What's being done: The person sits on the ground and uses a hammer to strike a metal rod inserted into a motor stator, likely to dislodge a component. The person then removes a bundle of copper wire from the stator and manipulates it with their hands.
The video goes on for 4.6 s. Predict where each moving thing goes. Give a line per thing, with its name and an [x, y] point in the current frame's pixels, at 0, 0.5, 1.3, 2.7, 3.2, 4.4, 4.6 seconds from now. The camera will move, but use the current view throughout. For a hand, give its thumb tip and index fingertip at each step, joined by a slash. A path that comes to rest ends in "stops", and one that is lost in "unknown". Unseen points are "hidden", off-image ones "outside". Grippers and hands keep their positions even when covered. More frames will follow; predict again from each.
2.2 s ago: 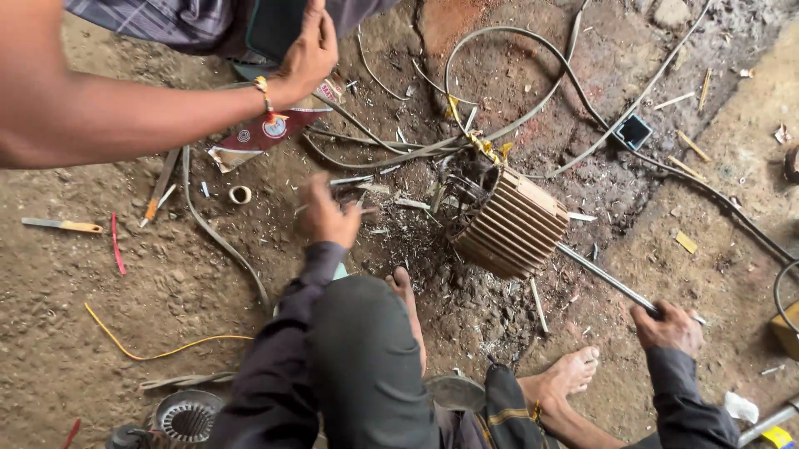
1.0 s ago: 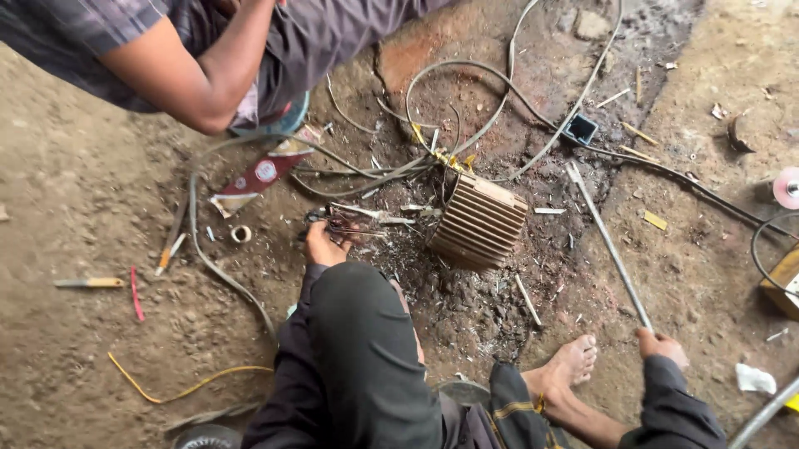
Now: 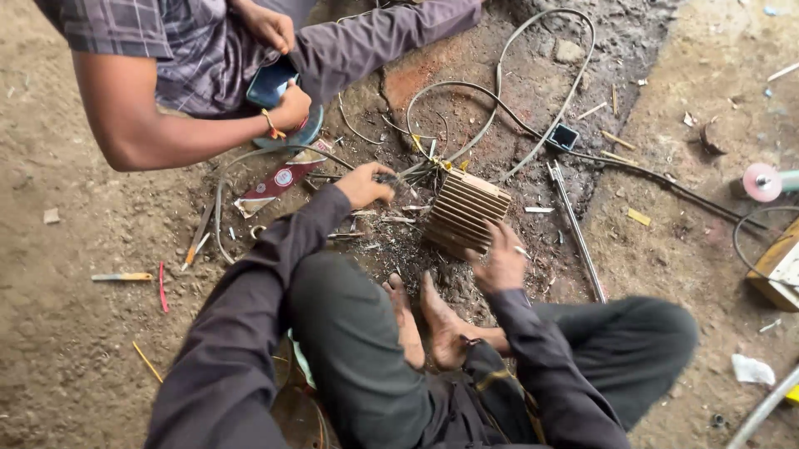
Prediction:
ribbed motor stator: [467, 215] [473, 199] [491, 204] [565, 239] stops
bundle of copper wire: [393, 182] [417, 264] [399, 262] [475, 302] [464, 307] [501, 311] [489, 322]
left hand: [389, 197]/[392, 177] [421, 282]/[406, 271] [393, 270]/[396, 283] [462, 304]/[462, 329] [454, 309]/[458, 335] [481, 327]/[486, 354] [460, 328]/[472, 355]
right hand: [469, 253]/[490, 224] [475, 238]/[464, 204] [473, 252]/[478, 209] [509, 312]/[523, 291] [487, 310]/[480, 296] [518, 312]/[503, 320] [514, 325]/[502, 320]

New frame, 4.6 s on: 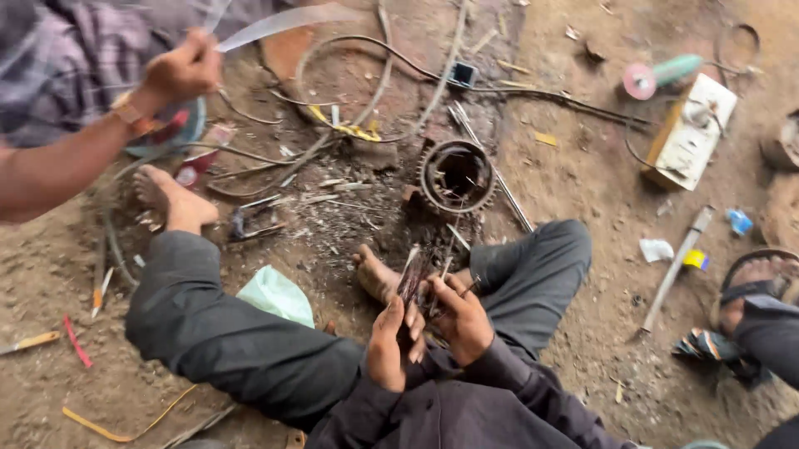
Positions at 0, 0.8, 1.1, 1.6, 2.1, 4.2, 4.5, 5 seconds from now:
bundle of copper wire: [421, 282] [425, 255] [425, 255] [411, 248] [420, 271] [392, 253] [391, 238] [388, 208]
left hand: [390, 297]/[410, 320] [414, 288]/[417, 272] [414, 283]/[420, 277] [385, 273]/[404, 273] [415, 310]/[410, 300] [390, 273]/[390, 246] [363, 250]/[365, 212] [375, 238]/[379, 227]
right hand: [447, 278]/[436, 276] [462, 245]/[453, 234] [457, 247]/[447, 237] [452, 251]/[444, 240] [530, 194]/[548, 151] [407, 240]/[401, 219] [415, 227]/[402, 204] [413, 206]/[402, 180]

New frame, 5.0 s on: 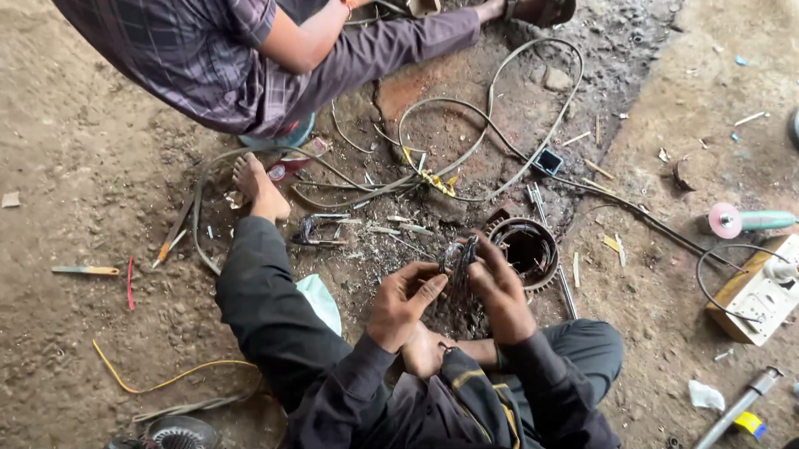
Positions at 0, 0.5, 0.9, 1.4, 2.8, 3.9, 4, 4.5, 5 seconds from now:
bundle of copper wire: [457, 259] [453, 268] [451, 278] [458, 273] [453, 315] [410, 288] [412, 288] [435, 296] [425, 303]
left hand: [440, 283]/[443, 273] [435, 282]/[442, 274] [425, 274]/[436, 271] [428, 275]/[437, 273] [443, 296]/[462, 283] [397, 273]/[421, 257] [407, 276]/[426, 262] [411, 268]/[443, 270] [395, 275]/[433, 271]
right hand: [481, 264]/[474, 237] [482, 277]/[484, 254] [507, 296]/[519, 275] [542, 282]/[544, 262] [460, 339]/[455, 299] [487, 362]/[519, 288] [503, 367]/[550, 281] [449, 315]/[451, 275] [434, 318]/[444, 289]

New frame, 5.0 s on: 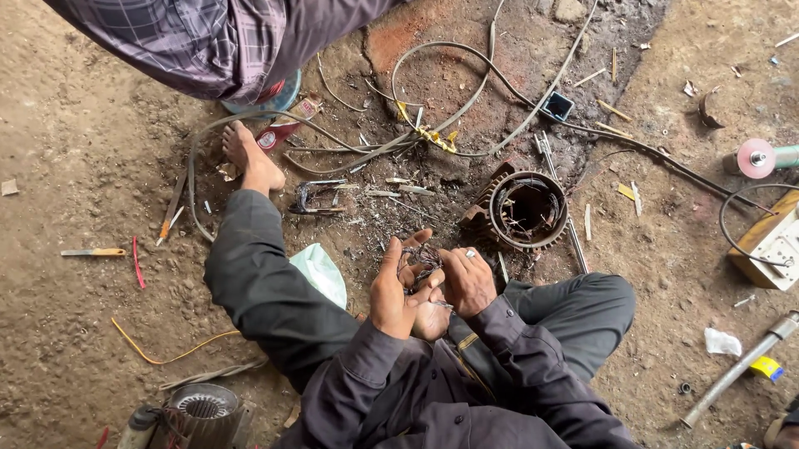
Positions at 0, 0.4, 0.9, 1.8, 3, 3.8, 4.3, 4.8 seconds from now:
bundle of copper wire: [422, 267] [422, 267] [441, 250] [450, 254] [469, 220] [462, 268] [434, 206] [390, 161]
left hand: [389, 240]/[430, 233] [394, 244]/[434, 241] [446, 256]/[416, 211] [434, 256]/[432, 223] [453, 234]/[456, 233] [453, 252]/[454, 264] [424, 199]/[431, 223] [377, 149]/[396, 173]
right hand: [433, 282]/[442, 251] [436, 278]/[443, 253] [465, 263]/[469, 248] [449, 274]/[462, 222] [474, 223]/[474, 204] [473, 244]/[463, 244] [513, 238]/[481, 215] [499, 242]/[479, 235]

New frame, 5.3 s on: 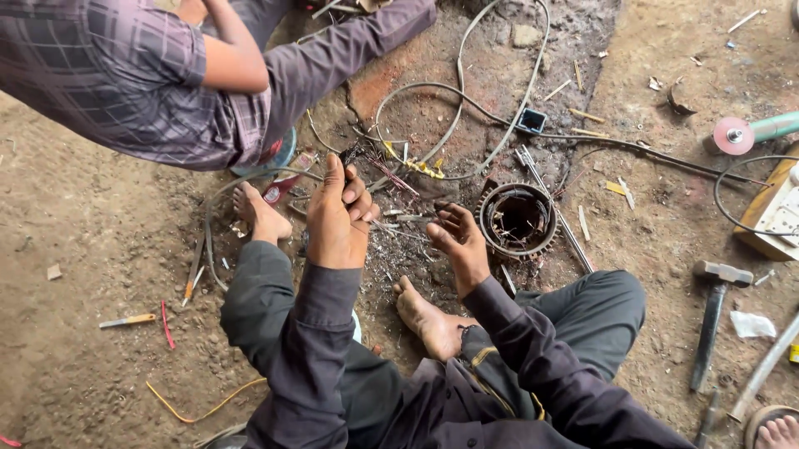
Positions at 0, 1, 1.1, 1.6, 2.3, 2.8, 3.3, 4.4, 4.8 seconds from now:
bundle of copper wire: [350, 165] [389, 177] [395, 181] [410, 186] [396, 187] [397, 204] [395, 204] [407, 195] [365, 177]
left hand: [326, 158]/[349, 174] [384, 180]/[396, 188] [394, 184]/[400, 189] [423, 196]/[422, 195] [394, 196]/[413, 210] [418, 221]/[423, 220] [398, 214]/[411, 228] [423, 209]/[428, 206] [361, 177]/[386, 170]
right hand: [435, 228]/[445, 206] [460, 209]/[472, 201] [460, 208]/[470, 199] [447, 212]/[454, 201] [457, 241]/[464, 226] [428, 248]/[429, 220] [419, 257]/[419, 164] [430, 204]/[430, 189] [426, 217]/[403, 193]

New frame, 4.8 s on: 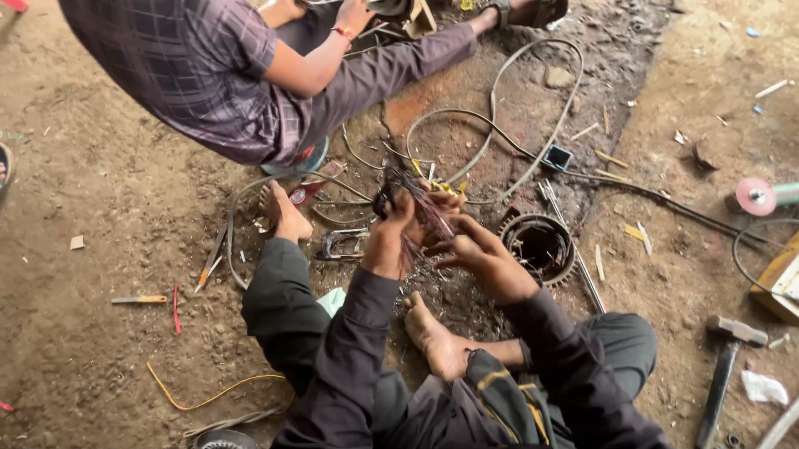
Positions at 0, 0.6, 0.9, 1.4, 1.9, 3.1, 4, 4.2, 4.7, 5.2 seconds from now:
bundle of copper wire: [409, 202] [382, 190] [385, 184] [452, 267] [470, 281] [475, 267] [463, 270] [470, 270] [469, 272] [472, 298]
left hand: [407, 201]/[429, 198] [394, 187]/[410, 184] [407, 193]/[410, 199] [479, 288]/[486, 272] [490, 316]/[491, 291] [481, 290]/[473, 309] [442, 273]/[456, 314] [450, 274]/[461, 317] [457, 282]/[463, 324] [476, 305]/[477, 319]
right hand: [462, 244]/[441, 222] [491, 304]/[479, 295] [498, 311]/[487, 307] [471, 282]/[427, 232] [463, 272]/[452, 268] [541, 227]/[490, 208] [510, 267]/[516, 249] [501, 263]/[496, 251] [493, 293]/[475, 278] [468, 289]/[462, 266]

